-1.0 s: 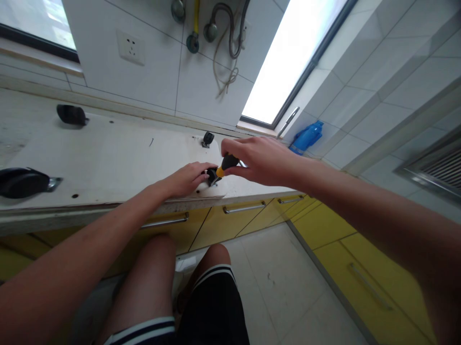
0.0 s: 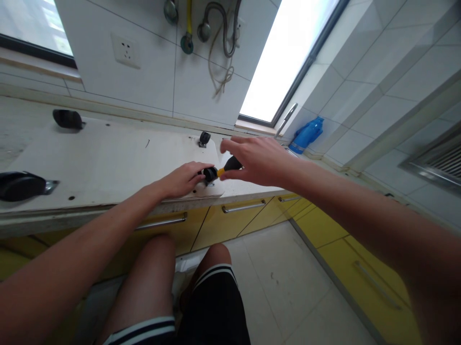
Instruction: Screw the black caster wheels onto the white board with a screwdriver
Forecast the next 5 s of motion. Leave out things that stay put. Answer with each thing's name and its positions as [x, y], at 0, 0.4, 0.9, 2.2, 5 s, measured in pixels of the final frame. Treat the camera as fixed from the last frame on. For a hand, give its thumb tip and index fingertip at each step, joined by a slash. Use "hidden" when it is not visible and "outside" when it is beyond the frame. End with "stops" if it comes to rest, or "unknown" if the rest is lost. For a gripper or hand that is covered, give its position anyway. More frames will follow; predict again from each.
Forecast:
yellow and black screwdriver: [227, 169] [228, 172] [232, 168] [243, 183] hidden
left hand: [206, 175]/[215, 168] [206, 176]/[215, 167] [204, 176]/[217, 167] [201, 178]/[220, 170] outside
right hand: [219, 173]/[224, 158] [227, 182]/[225, 167] [224, 171]/[242, 163] [233, 178]/[252, 183] unknown

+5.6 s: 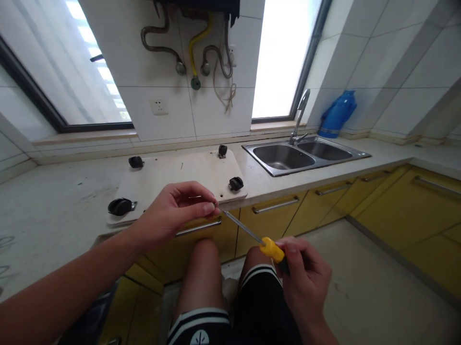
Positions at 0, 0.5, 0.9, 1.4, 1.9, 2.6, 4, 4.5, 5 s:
yellow and black screwdriver: [272, 250] [275, 253] [283, 257] [277, 240] [297, 201] [287, 170] [256, 150] [244, 155] [241, 155]
small metal screw: [218, 207] [224, 214] [231, 219] [236, 211] [263, 170] [252, 176] [243, 177] hidden hidden
left hand: [219, 209]/[211, 204] [225, 222]/[224, 208] [235, 221]/[235, 211] [240, 210]/[247, 190] [239, 189]/[241, 176] [235, 185]/[233, 173] [232, 186]/[229, 177] stops
right hand: [286, 243]/[277, 251] [288, 248]/[283, 254] [293, 257]/[291, 258] [289, 231]/[283, 241] [296, 201]/[312, 203] [279, 162]/[283, 157] [243, 148]/[248, 141] [237, 143]/[238, 144] [230, 151]/[239, 144]

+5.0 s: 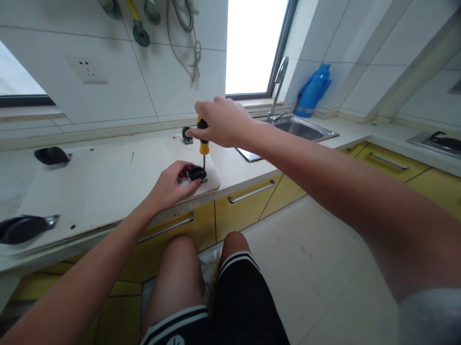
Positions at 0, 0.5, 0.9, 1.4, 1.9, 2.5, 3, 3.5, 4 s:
right hand: [188, 134]/[200, 125] [191, 138]/[198, 126] [193, 138]/[201, 126] [193, 137]/[202, 125] [193, 142]/[200, 130] [198, 140]/[203, 128] [193, 144]/[196, 131] [191, 141]/[197, 130] [192, 138]/[209, 134]

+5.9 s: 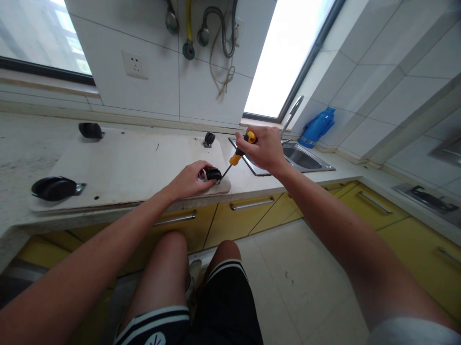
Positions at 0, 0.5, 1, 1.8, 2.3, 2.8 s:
yellow and black screwdriver: [237, 155] [235, 156] [234, 158] [232, 164] [237, 160] [243, 155]
right hand: [234, 134]/[253, 145] [235, 134]/[248, 145] [226, 151]/[232, 141] [225, 171]/[221, 154] [232, 161]/[236, 146] [236, 148]/[246, 142]

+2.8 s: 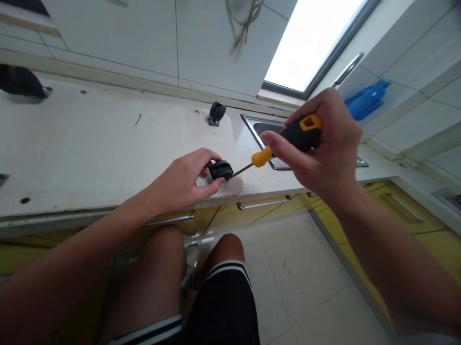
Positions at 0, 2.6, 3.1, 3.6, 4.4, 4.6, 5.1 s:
yellow and black screwdriver: [277, 148] hidden hidden [239, 281] [296, 343] [293, 336] [285, 296]
small metal screw: hidden hidden hidden [50, 69] outside [241, 342] [229, 237]

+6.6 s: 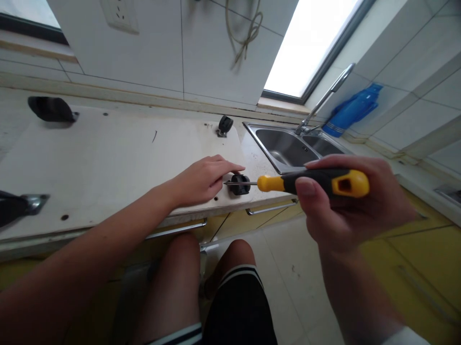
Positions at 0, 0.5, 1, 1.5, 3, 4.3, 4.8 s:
yellow and black screwdriver: [292, 183] [257, 144] [246, 140] [246, 142] [248, 146] [252, 151] [252, 147]
left hand: [222, 180]/[244, 169] [233, 191]/[242, 172] [234, 188]/[240, 170] [235, 187]/[240, 171] [235, 189]/[237, 169] [236, 190]/[227, 184] [235, 189]/[230, 179]
right hand: [295, 178]/[310, 169] [249, 121]/[262, 124] [231, 117]/[251, 124] [235, 118]/[251, 125] [233, 147]/[253, 126] [237, 155]/[244, 138] [242, 145]/[253, 127]

